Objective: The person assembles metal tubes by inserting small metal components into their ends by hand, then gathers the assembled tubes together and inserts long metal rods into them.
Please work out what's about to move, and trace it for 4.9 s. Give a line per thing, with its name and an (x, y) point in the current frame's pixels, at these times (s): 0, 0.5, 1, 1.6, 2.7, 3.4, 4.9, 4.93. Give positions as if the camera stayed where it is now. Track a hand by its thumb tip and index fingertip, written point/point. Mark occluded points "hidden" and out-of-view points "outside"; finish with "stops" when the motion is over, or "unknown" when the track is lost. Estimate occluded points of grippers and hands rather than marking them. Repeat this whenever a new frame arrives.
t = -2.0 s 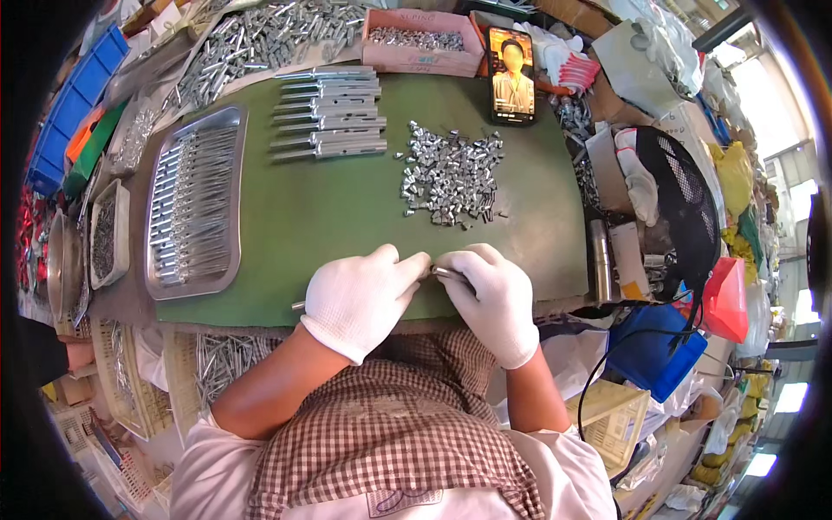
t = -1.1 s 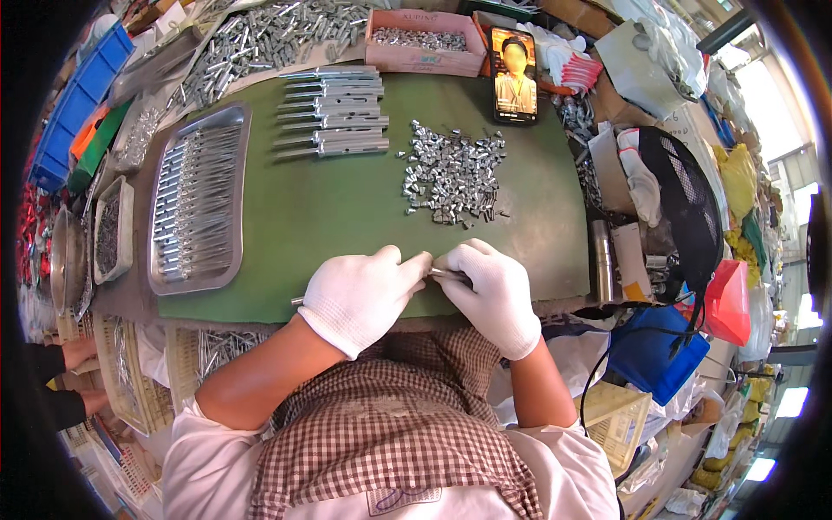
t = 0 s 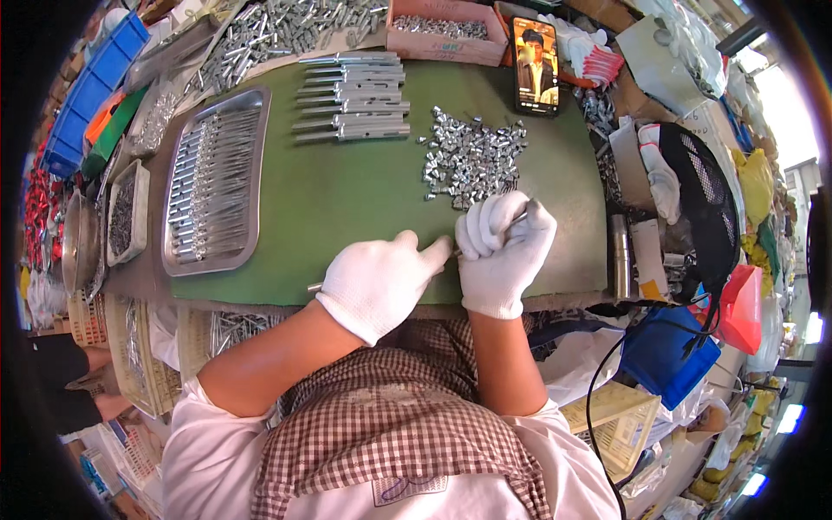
metal tube with rod: (361, 133) (361, 133) (361, 133) (361, 133) (361, 133) (358, 185) (396, 254) (396, 254)
small dark metal punch tool: (517, 220) (525, 238) (507, 212) (475, 228) (454, 232) (552, 170) (481, 245) (479, 247)
left hand: (428, 272)/(436, 247) (442, 261)/(438, 253) (201, 357)/(184, 331) (383, 57)/(366, 64) (377, 89)/(355, 76) (367, 197)/(369, 171) (413, 273)/(424, 240) (413, 273)/(425, 237)
right hand: (543, 198)/(504, 234) (545, 218)/(505, 258) (500, 221)/(489, 202) (452, 228)/(439, 216) (436, 235)/(428, 221) (534, 165)/(531, 163) (462, 251)/(448, 240) (462, 252)/(450, 243)

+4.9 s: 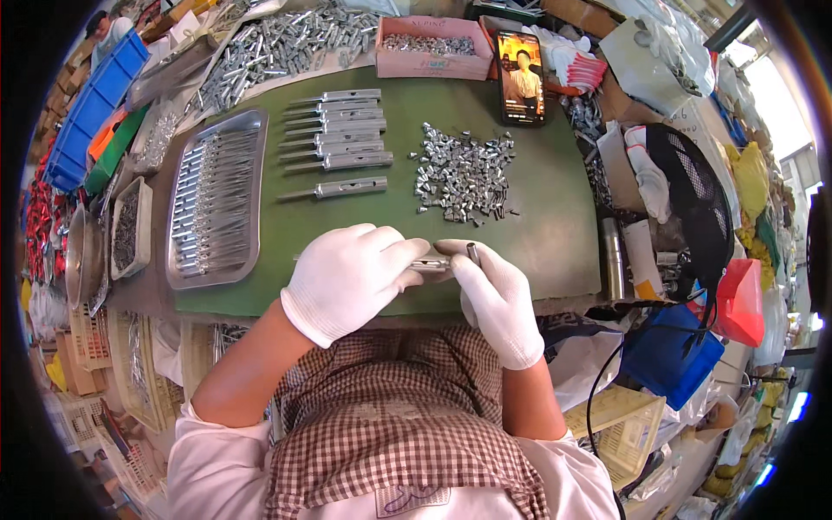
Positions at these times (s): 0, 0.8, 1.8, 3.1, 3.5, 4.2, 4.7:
metal tube with rod: (393, 265) (397, 274) (388, 284) stops
small dark metal punch tool: (473, 256) (485, 253) (506, 150) (514, 238) (497, 239) (475, 273) (463, 277)
left hand: (410, 283)/(420, 248) (409, 280)/(430, 257) (419, 283)/(430, 268) stops
right hand: (456, 262)/(444, 254) (463, 255)/(469, 273) (504, 162)/(507, 156) (502, 238)/(506, 229) (484, 242)/(494, 237) (459, 272)/(462, 263) (455, 277)/(461, 273)

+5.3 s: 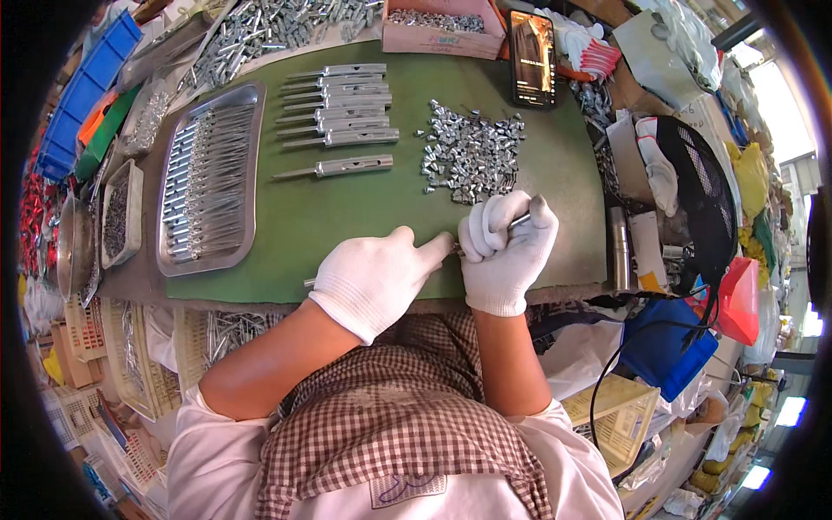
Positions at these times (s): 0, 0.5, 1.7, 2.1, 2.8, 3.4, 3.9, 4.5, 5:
metal tube with rod: (386, 264) (407, 263) hidden hidden hidden hidden hidden hidden hidden
metal tube with rod: (341, 166) (341, 166) (341, 208) (379, 245) (379, 253) (386, 258) stops
small dark metal punch tool: (519, 221) (524, 226) (483, 233) (470, 234) (482, 235) (487, 217) (458, 248) (474, 221) (467, 252)
left hand: (422, 266)/(438, 241) (436, 261)/(432, 249) (372, 222)/(373, 199) (404, 260)/(420, 221) (407, 259)/(431, 239) (417, 262)/(428, 245) (418, 263)/(429, 247) (420, 266)/(430, 251) (419, 264)/(429, 244)
right hand: (548, 196)/(509, 237) (546, 206)/(504, 251) (463, 230)/(448, 205) (454, 237)/(445, 237) (462, 237)/(462, 258) (478, 222)/(484, 212) (454, 253)/(460, 241) (472, 224)/(481, 220) (460, 255)/(463, 245)

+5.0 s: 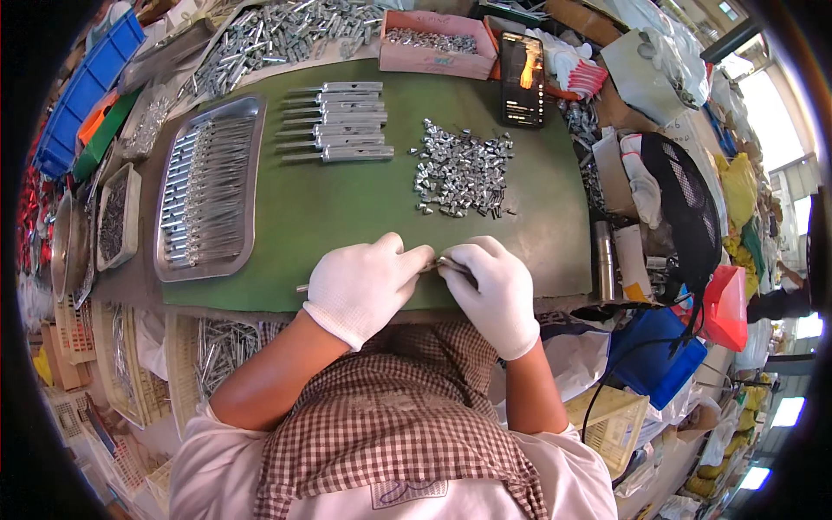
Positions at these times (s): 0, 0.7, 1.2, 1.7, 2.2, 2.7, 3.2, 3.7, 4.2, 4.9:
metal tube with rod: (345, 153) (345, 153) (345, 153) (345, 153) (345, 153) (345, 153) (338, 164) (387, 261) (380, 267) (374, 277)
small dark metal punch tool: (456, 266) (446, 269) (505, 228) (483, 252) (511, 235) (478, 237) (478, 244) (473, 243) (466, 249) (450, 177)
left hand: (410, 277)/(419, 259) (409, 281)/(421, 261) (415, 279)/(426, 258) (414, 281)/(410, 268) (417, 274)/(408, 257) (241, 318)/(238, 292) (357, 175)/(354, 159) (406, 277)/(422, 239) (396, 274)/(413, 252) (403, 278)/(413, 262)
right hand: (449, 268)/(452, 260) (440, 272)/(452, 267) (529, 205)/(490, 244) (502, 223)/(464, 272) (535, 211)/(495, 244) (459, 241)/(447, 240) (457, 251)/(443, 236) (457, 250)/(440, 245) (456, 254)/(453, 258) (462, 187)/(465, 181)

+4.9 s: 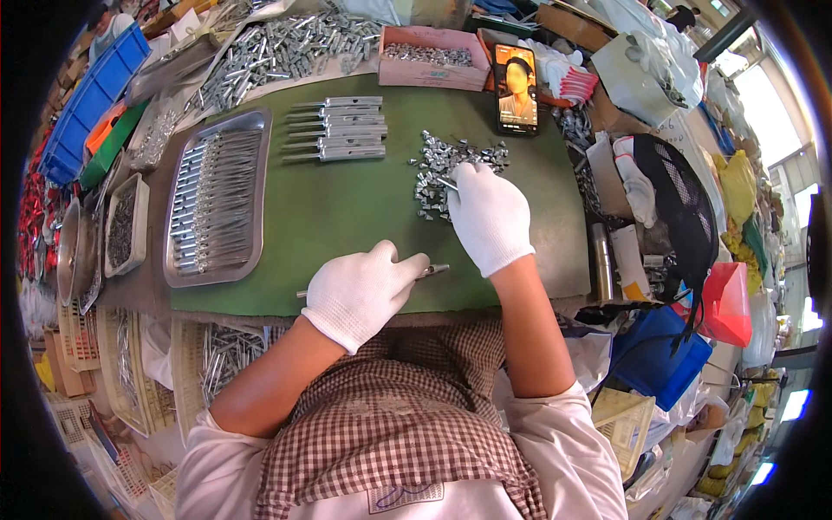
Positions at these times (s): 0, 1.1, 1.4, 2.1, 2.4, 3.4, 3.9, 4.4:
small dark metal punch tool: (449, 185) (463, 272) (473, 219) (461, 262) (445, 272) (495, 236) (489, 258) (498, 255)
left hand: (405, 282)/(415, 267) (407, 287)/(415, 266) (406, 285)/(414, 270) (409, 283)/(416, 267) (408, 287)/(414, 269) (415, 284)/(420, 265) (420, 276)/(414, 266) (203, 357)/(195, 334)
right hand: (460, 194)/(463, 188) (449, 262)/(454, 260) (466, 223)/(475, 221) (453, 267)/(458, 255) (442, 272)/(445, 264) (517, 215)/(486, 255) (510, 230)/(477, 274) (516, 230)/(487, 269)

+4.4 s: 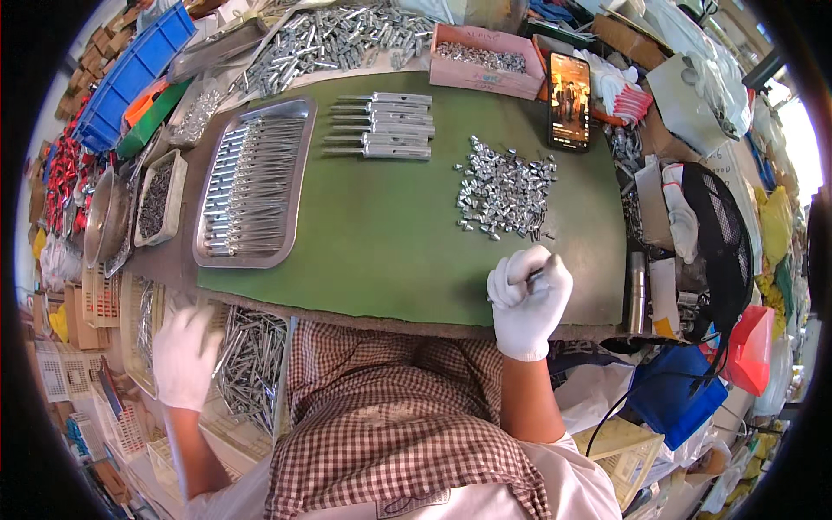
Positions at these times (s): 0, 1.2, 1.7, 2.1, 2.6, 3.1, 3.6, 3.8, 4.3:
metal tube with rod: (383, 152) (414, 261) (411, 266) (411, 284) stops
small dark metal punch tool: (536, 274) (498, 261) (503, 263) (510, 221) (485, 285) (509, 244) (508, 244) (514, 246) (481, 281)
left hand: (225, 335)/(220, 311) (437, 277)/(453, 245) (434, 273)/(453, 256) (438, 290)/(453, 278) stops
right hand: (557, 251)/(523, 287) (485, 263)/(469, 254) (481, 269)/(479, 264) (515, 226)/(517, 218) (476, 283)/(480, 274) (498, 247)/(505, 243) (504, 253)/(514, 248) (504, 256)/(513, 250) (472, 286)/(480, 278)

